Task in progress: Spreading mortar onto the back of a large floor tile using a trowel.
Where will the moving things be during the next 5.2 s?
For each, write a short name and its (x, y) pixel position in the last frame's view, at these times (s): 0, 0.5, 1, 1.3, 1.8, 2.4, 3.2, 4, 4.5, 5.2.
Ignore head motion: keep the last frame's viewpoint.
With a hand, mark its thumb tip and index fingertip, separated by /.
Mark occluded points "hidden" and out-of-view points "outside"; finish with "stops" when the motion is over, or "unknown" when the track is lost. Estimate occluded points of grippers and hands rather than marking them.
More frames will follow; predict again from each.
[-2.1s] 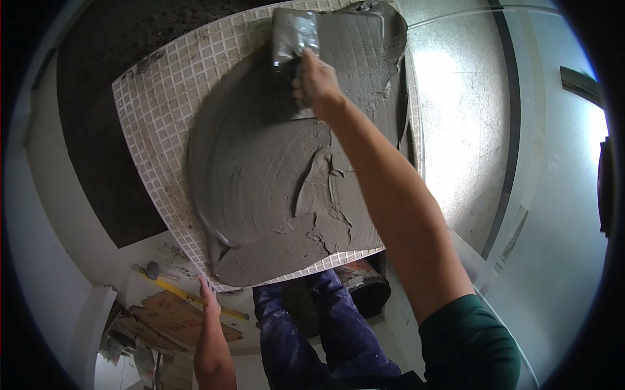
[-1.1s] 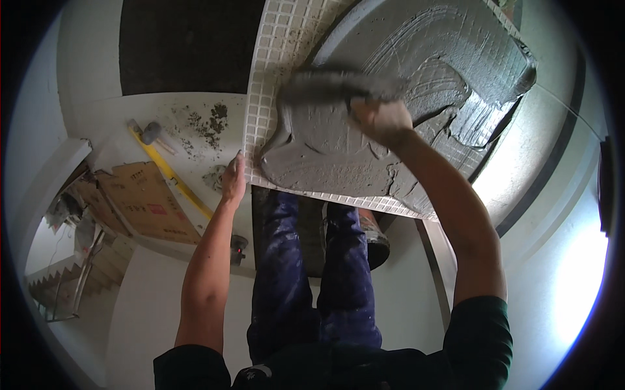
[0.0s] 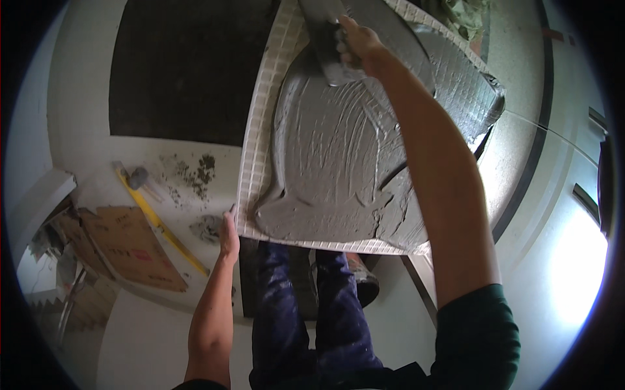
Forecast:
metal plastering trowel: (332, 37) (298, 206) (312, 157) (332, 69) (412, 48) (476, 111) (489, 105) (470, 58) (490, 119) (409, 57)
left hand: (226, 212)/(235, 207) (212, 207)/(233, 201) (220, 241)/(229, 233) (295, 297)/(263, 275) (294, 290)/(262, 270) (289, 289)/(258, 267) (290, 292)/(259, 271) (297, 293)/(264, 274) (288, 296)/(258, 274) (289, 295)/(258, 276)
right hand: (342, 18)/(340, 41) (306, 214)/(320, 212) (311, 185)/(324, 177) (333, 86)/(349, 84) (415, 45)/(417, 55) (485, 109)/(474, 119) (503, 101)/(494, 107) (477, 46)/(467, 51) (504, 125)/(496, 133) (422, 53)/(408, 65)

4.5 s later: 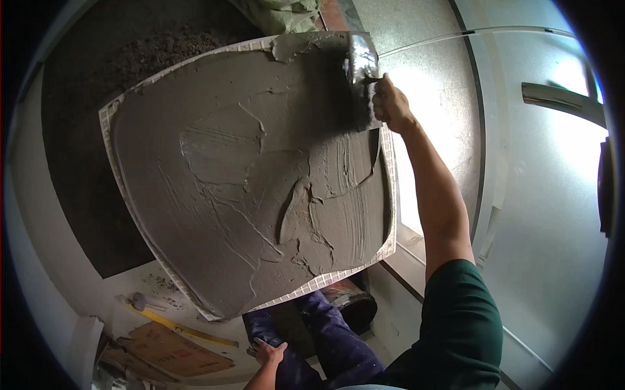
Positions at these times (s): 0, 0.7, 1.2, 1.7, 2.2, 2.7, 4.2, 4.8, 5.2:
metal plastering trowel: (363, 82) (209, 117) (163, 140) (203, 42) (167, 127) (147, 137) (162, 210) (198, 284) (187, 315)
left hand: (286, 345)/(254, 337) (286, 344)/(255, 338) (288, 342)/(259, 337) (299, 336)/(269, 327) (287, 343)/(257, 335) (291, 342)/(261, 336) (289, 341)/(260, 335) (286, 343)/(259, 336) (282, 346)/(257, 336)
right hand: (385, 75)/(381, 92) (213, 104)/(216, 123) (164, 116)/(169, 135) (196, 9)/(195, 11) (169, 113)/(173, 127) (147, 152)/(162, 136) (153, 218)/(171, 203) (197, 295)/(210, 285) (183, 323)/(195, 316)

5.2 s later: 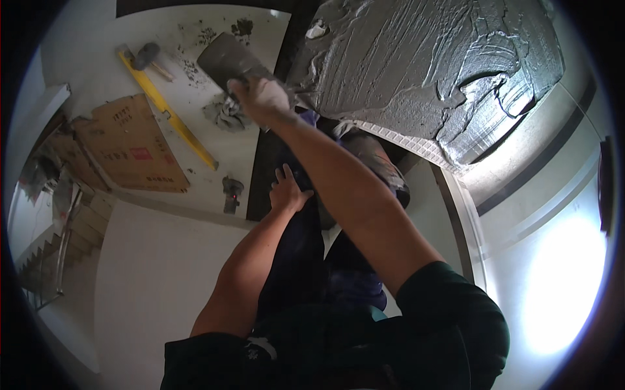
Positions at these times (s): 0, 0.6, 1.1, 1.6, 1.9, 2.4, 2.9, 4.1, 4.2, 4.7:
metal plastering trowel: (244, 78) (321, 101) (317, 105) (382, 161) (333, 125) (435, 132) (413, 157) (354, 67) (324, 59) (379, 100)
left hand: (310, 192)/(284, 164) (305, 214)/(283, 183) (280, 216)/(265, 189) (268, 214)/(258, 184) (267, 213)/(259, 182) (264, 212)/(255, 182) (266, 209)/(258, 178) (294, 200)/(279, 164) (297, 199)/(282, 163) (302, 184)/(287, 145)
right hand: (234, 85)/(250, 87) (316, 125)/(330, 115) (306, 132)/(317, 131) (384, 163)/(372, 161) (322, 139)/(331, 135) (437, 126)/(429, 126) (415, 160)/(406, 156) (355, 79)/(355, 80) (317, 72)/(324, 75) (365, 121)/(374, 116)

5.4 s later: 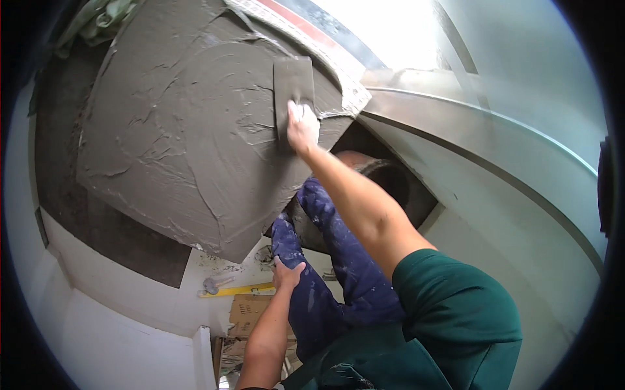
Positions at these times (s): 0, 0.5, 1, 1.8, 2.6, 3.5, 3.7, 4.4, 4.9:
metal plastering trowel: (295, 102) (349, 122) (341, 125) (332, 103) (320, 118) (197, 49) (204, 30) (320, 111) (336, 119)
right hand: (284, 111)/(287, 111) (346, 132)/(348, 136) (353, 132)/(347, 145) (350, 92)/(336, 101) (331, 117)/(318, 129) (204, 40)/(207, 52) (196, 25)/(212, 32) (321, 110)/(320, 125) (344, 113)/(336, 129)

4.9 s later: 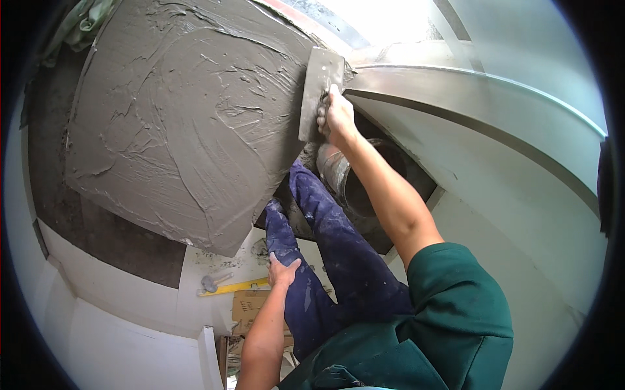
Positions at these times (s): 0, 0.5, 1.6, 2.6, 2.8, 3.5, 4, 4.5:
metal plastering trowel: (322, 95) (327, 95) (288, 199) (221, 267) (247, 236) (385, 217) (376, 223) (376, 223)
left hand: (298, 262)/(269, 254) (298, 262)/(268, 253) (297, 261)/(270, 254) (303, 264)/(278, 258) (304, 265)/(278, 258) (306, 268)/(279, 260) (250, 269)/(254, 268) (200, 279)/(213, 261)
right hand: (331, 88)/(323, 105) (341, 84)/(332, 100) (304, 185)/(298, 203) (227, 284)/(238, 268) (263, 260)/(276, 247) (384, 226)/(385, 219) (368, 163)/(369, 160) (325, 46)/(325, 51)

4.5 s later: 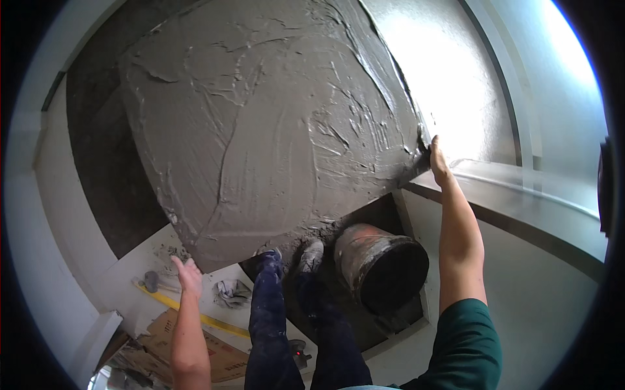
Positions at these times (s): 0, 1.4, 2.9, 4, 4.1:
large mortar-coated floor tile: (273, 122) (296, 145) (306, 124) (297, 130) (301, 133)
left hand: (171, 258)/(198, 254) (188, 248)/(195, 259) (194, 247)/(199, 258) (183, 276)/(185, 263) (184, 280)/(185, 264)
right hand: (437, 135)/(428, 143) (449, 156)/(442, 168) (454, 153)/(451, 161) (452, 149)/(452, 164) (461, 148)/(461, 165)

